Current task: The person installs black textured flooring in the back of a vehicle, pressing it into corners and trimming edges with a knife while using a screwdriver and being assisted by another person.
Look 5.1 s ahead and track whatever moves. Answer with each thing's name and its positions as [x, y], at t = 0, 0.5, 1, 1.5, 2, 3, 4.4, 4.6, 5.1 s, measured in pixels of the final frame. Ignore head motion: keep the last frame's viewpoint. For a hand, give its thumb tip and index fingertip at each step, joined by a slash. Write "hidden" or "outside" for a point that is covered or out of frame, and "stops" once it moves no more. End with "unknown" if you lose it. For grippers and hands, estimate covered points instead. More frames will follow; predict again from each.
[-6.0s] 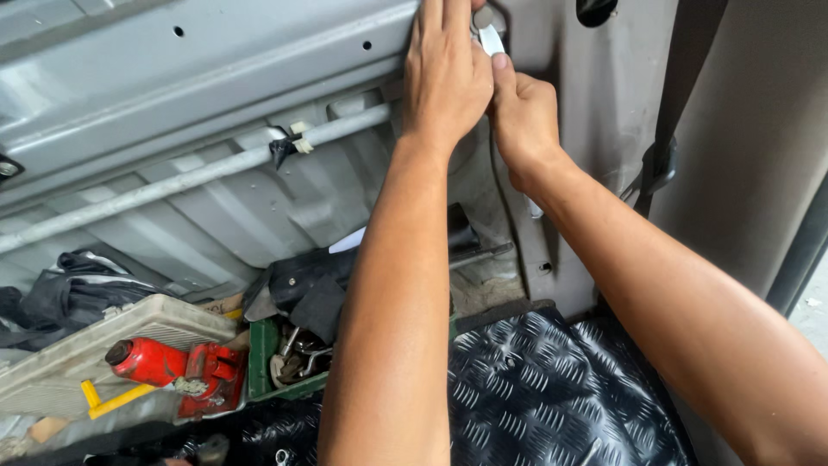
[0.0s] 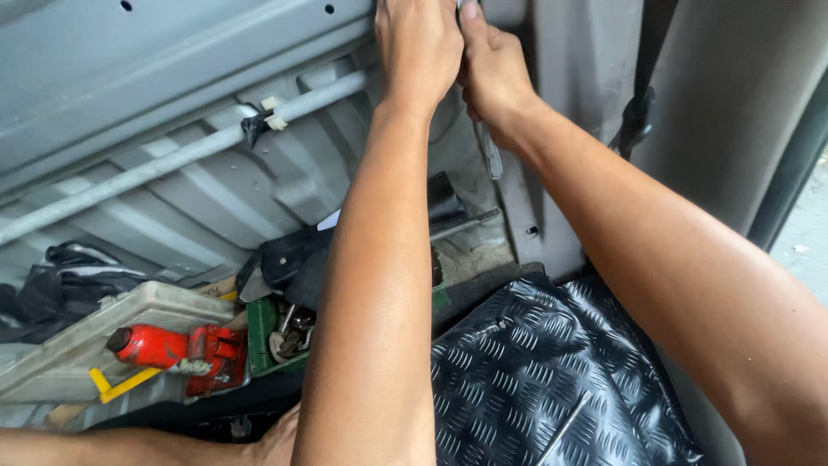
silver table knife: [480, 110] [460, 102] [578, 264] outside outside outside hidden hidden hidden
gray plastic trim panel with holes: [569, 84] [569, 84] [569, 84] [569, 84] [569, 84] [569, 84] [569, 84] [569, 84] [629, 173]
left hand: outside outside outside [485, 135]/[485, 140] outside outside [572, 307]/[550, 280] [563, 210]/[527, 177] [555, 76]/[485, 78]
right hand: outside/[448, 58] outside/[460, 66] [590, 217]/[586, 286] outside outside outside outside outside [783, 181]/outside

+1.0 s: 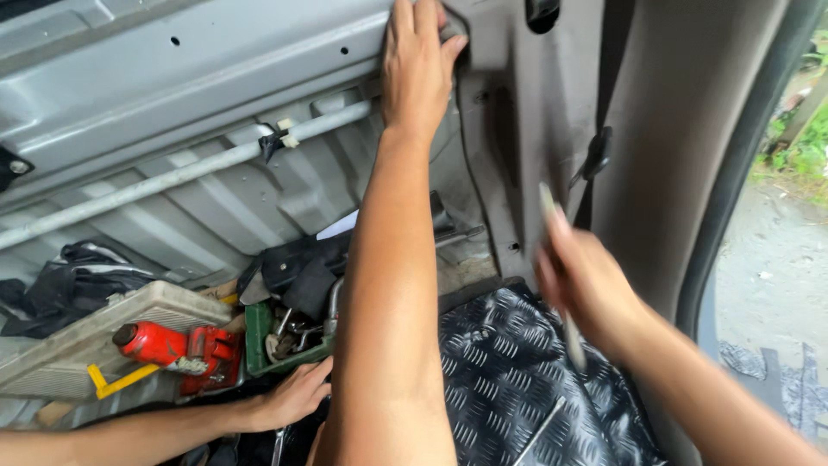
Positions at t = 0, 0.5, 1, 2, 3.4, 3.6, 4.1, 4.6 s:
silver table knife: [560, 272] outside outside outside hidden hidden hidden hidden
gray plastic trim panel with holes: [530, 110] [530, 110] [530, 110] [530, 110] [530, 110] [530, 110] [607, 192] [603, 177]
left hand: [465, 43]/[441, 23] [485, 157]/[484, 162] outside outside [552, 315]/[532, 292] [547, 226]/[516, 197] [545, 113]/[482, 111] [549, 67]/[490, 66]
right hand: [571, 232]/[567, 293] outside outside outside [790, 305]/[794, 277] [810, 208]/outside [721, 209]/outside [788, 199]/outside

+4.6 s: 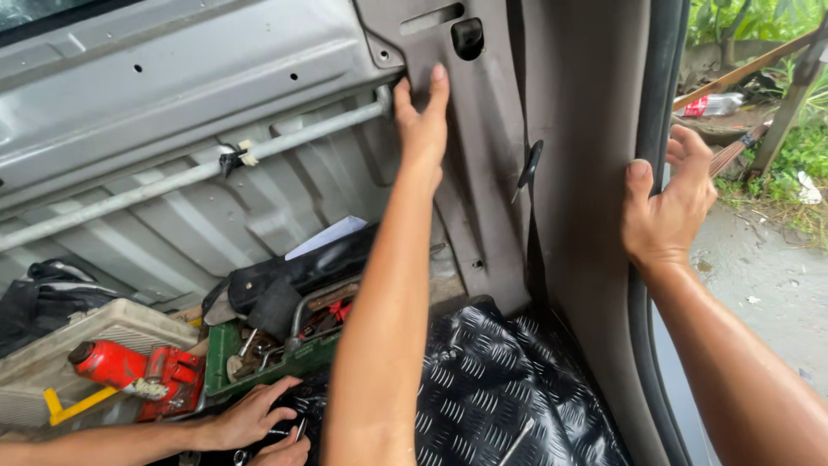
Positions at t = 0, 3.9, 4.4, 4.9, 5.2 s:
gray plastic trim panel with holes: [476, 149] [447, 202] [448, 193] stops
black textured floor mat: [492, 395] [492, 395] [463, 395] [456, 386] [455, 381]
left hand: [442, 67]/[408, 72] [452, 240]/[448, 237] [455, 236]/[451, 234] stops

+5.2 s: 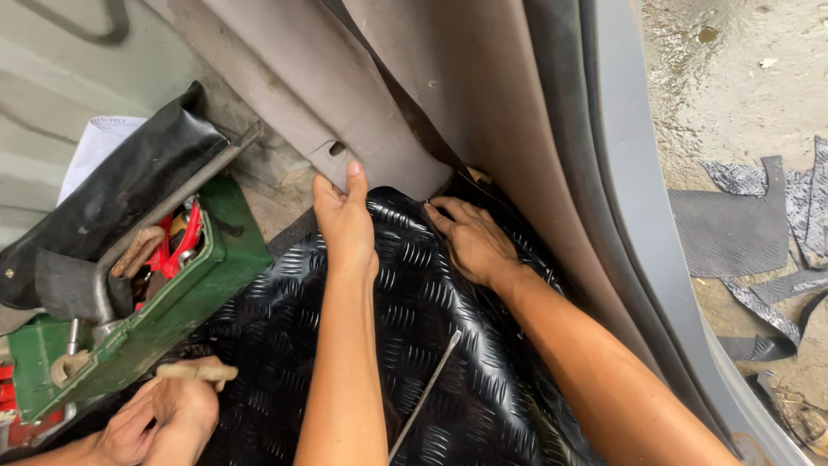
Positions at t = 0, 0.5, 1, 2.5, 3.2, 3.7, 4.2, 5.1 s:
gray plastic trim panel with holes: [317, 91] [328, 99] [328, 104] [344, 115] [359, 138] [379, 151] [371, 148] [450, 169]
black textured floor mat: [420, 349] [425, 355] [420, 357] [424, 342] [446, 357] [457, 356] [449, 361] [463, 363]
left hand: [354, 163]/[349, 158] [379, 183]/[316, 169] [371, 182]/[309, 168] [372, 180]/[312, 168] [369, 183]/[316, 174] [362, 189]/[327, 174] [365, 196]/[333, 169] [541, 278]/[563, 255]
right hand: [447, 232]/[424, 206] [445, 225]/[427, 208] [453, 236]/[437, 202] [453, 223]/[469, 183] [483, 272]/[504, 227] [511, 303]/[511, 266] [518, 302]/[514, 272] [561, 349]/[576, 310]

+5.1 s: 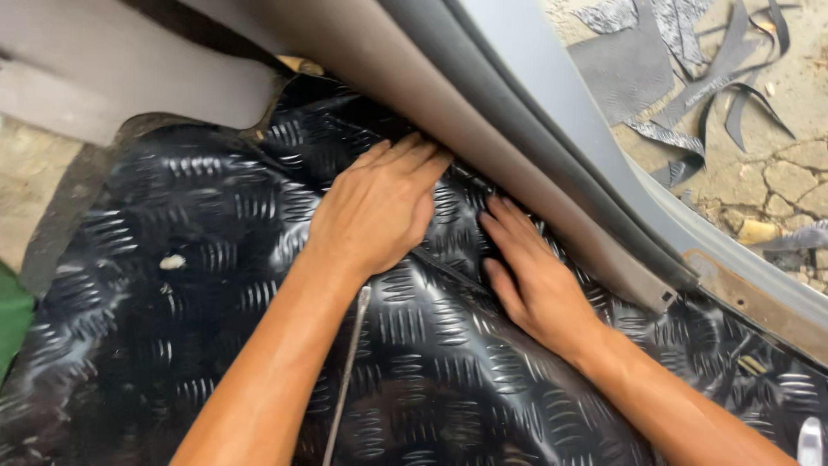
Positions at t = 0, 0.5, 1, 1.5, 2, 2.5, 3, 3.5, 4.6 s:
black textured floor mat: [388, 337] [412, 342] [431, 374] [454, 381] [399, 353] [415, 349] [419, 349] [408, 352] [427, 368]
left hand: [428, 189]/[445, 150] [446, 191]/[456, 160] [496, 274]/[521, 236] [514, 256]/[535, 219] [563, 341]/[555, 277] [577, 331]/[565, 274] [570, 334]/[569, 282] [554, 338]/[558, 284] [487, 267]/[511, 215]
right hand: [489, 269]/[486, 214] [520, 298]/[522, 232] [535, 304]/[540, 245] [698, 325]/[708, 306] [665, 322]/[645, 292] [675, 324]/[652, 308] [677, 343]/[661, 317] [670, 303]/[645, 306] [542, 305]/[546, 252]

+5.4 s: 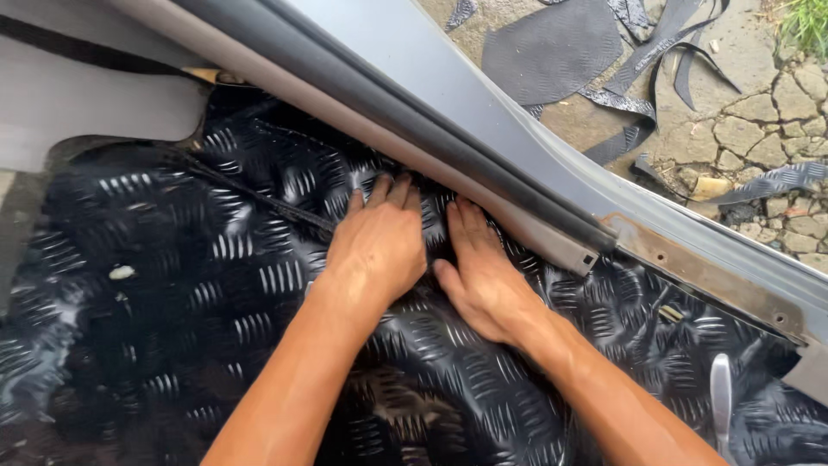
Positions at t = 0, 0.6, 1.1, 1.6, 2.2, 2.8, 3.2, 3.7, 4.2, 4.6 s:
silver table knife: [721, 412] [721, 412] [721, 412] [721, 412] [721, 412] [721, 412] [721, 412] [713, 451] [746, 408] [406, 236]
black textured floor mat: [388, 343] [392, 353] [338, 329] [332, 329] [338, 328] [369, 347] [373, 349] [401, 345] [373, 338] [356, 350]
left hand: [410, 237]/[409, 185] [418, 232]/[418, 172] [460, 264]/[445, 220] [459, 270]/[449, 210] [457, 251]/[459, 191] [404, 237]/[407, 190] [396, 224]/[410, 206] [342, 209]/[324, 158] [333, 195]/[323, 147] [340, 211]/[338, 150]
right hand: [440, 275]/[455, 213] [479, 285]/[483, 231] [481, 276]/[482, 233] [488, 282]/[487, 240] [470, 277]/[466, 224] [429, 272]/[418, 220] [427, 264]/[418, 207] [700, 370]/[699, 371] [694, 422]/[715, 417] [458, 284]/[418, 229]

